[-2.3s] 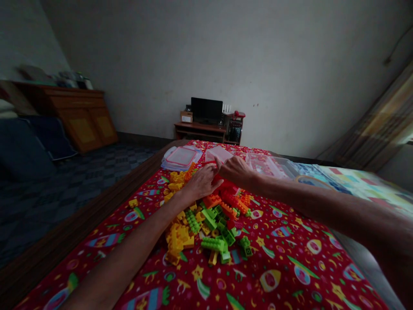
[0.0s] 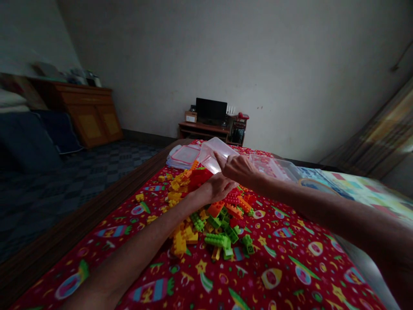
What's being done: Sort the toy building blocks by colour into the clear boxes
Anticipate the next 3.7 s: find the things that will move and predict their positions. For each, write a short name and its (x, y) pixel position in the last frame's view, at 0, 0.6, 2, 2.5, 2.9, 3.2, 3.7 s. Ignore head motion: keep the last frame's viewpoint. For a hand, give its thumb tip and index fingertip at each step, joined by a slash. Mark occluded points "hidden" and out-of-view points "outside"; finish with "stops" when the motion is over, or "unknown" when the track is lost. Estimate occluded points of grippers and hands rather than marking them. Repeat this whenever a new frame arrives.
clear rectangular box: (216, 155) (249, 156) (277, 201) stops
pile of mixed toy blocks: (209, 215) (208, 212) (201, 206) stops
left hand: (233, 185)/(236, 186) (219, 184)/(222, 186) (178, 166)/(178, 168) (183, 165)/(182, 160) (186, 165)/(185, 160) (190, 164)/(189, 159) (194, 167)/(196, 163)
right hand: (232, 166)/(213, 152) (266, 155)/(252, 135) (348, 197)/(351, 201) (340, 200)/(346, 205) (333, 192)/(346, 199) (337, 190)/(345, 192) (297, 193)/(290, 188)

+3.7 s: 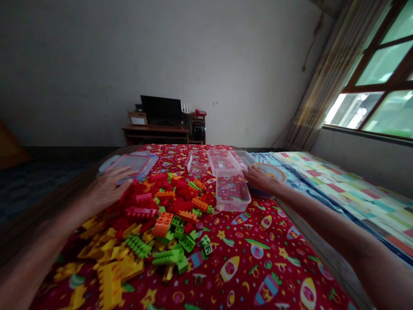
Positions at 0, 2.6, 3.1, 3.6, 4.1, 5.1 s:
round clear container: (265, 185) (265, 185) (265, 185) (263, 174) (261, 161) (172, 167)
round lid with orange seal: (268, 173) hidden (127, 166) stops
left hand: (132, 180)/(137, 174) (92, 181)/(95, 174) (89, 179)/(94, 175) (98, 183)/(102, 176) (108, 179)/(114, 176) (159, 186)/(169, 174)

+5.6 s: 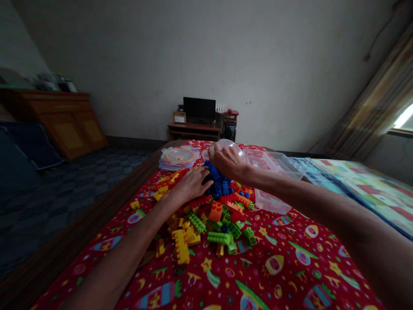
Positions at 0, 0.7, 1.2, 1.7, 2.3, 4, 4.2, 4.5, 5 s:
round clear container: (226, 155) (223, 156) (228, 149) (222, 150) (225, 148) (311, 186) stops
left hand: (211, 182)/(212, 176) (209, 181)/(213, 173) (207, 176)/(207, 177) (213, 176)/(216, 170) (214, 179)/(214, 175) (205, 175)/(207, 177) stops
right hand: (217, 157)/(211, 156) (212, 160)/(207, 158) (221, 150)/(215, 147) (213, 154)/(204, 149) (226, 147)/(217, 142) (320, 181)/(320, 185) (324, 179)/(319, 183) (326, 178)/(323, 178) (288, 197)/(281, 191)

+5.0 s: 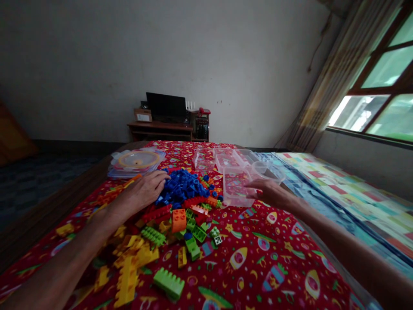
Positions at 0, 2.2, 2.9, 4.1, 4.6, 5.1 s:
pile of mixed toy blocks: (163, 221) (163, 221) (163, 221) (166, 220) (159, 216) (162, 212)
right hand: (251, 192)/(245, 187) (216, 158)/(215, 158) (236, 165)/(243, 169) (192, 206)/(188, 185) (191, 255)/(176, 219) (194, 206)/(185, 187)

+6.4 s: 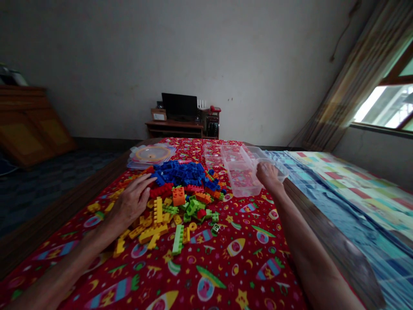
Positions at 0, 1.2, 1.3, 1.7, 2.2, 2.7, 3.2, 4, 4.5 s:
left hand: (150, 188)/(157, 179) (145, 190)/(155, 179) (145, 191)/(154, 179) (145, 191)/(154, 178) (145, 191)/(155, 179) (129, 183)/(131, 172) unknown
right hand: (261, 169)/(257, 170) (245, 157)/(246, 154) unknown

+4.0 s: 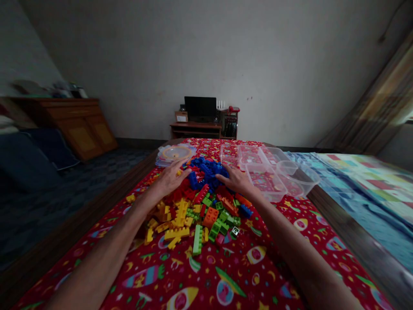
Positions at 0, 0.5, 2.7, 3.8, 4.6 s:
left hand: (190, 170)/(190, 160) (179, 186)/(182, 172) (187, 188)/(183, 171) (171, 220)/(171, 186) (194, 182)/(192, 163)
right hand: (217, 176)/(221, 166) (202, 200)/(199, 177) (190, 165)/(196, 173) (219, 204)/(208, 182) (206, 177)/(199, 163)

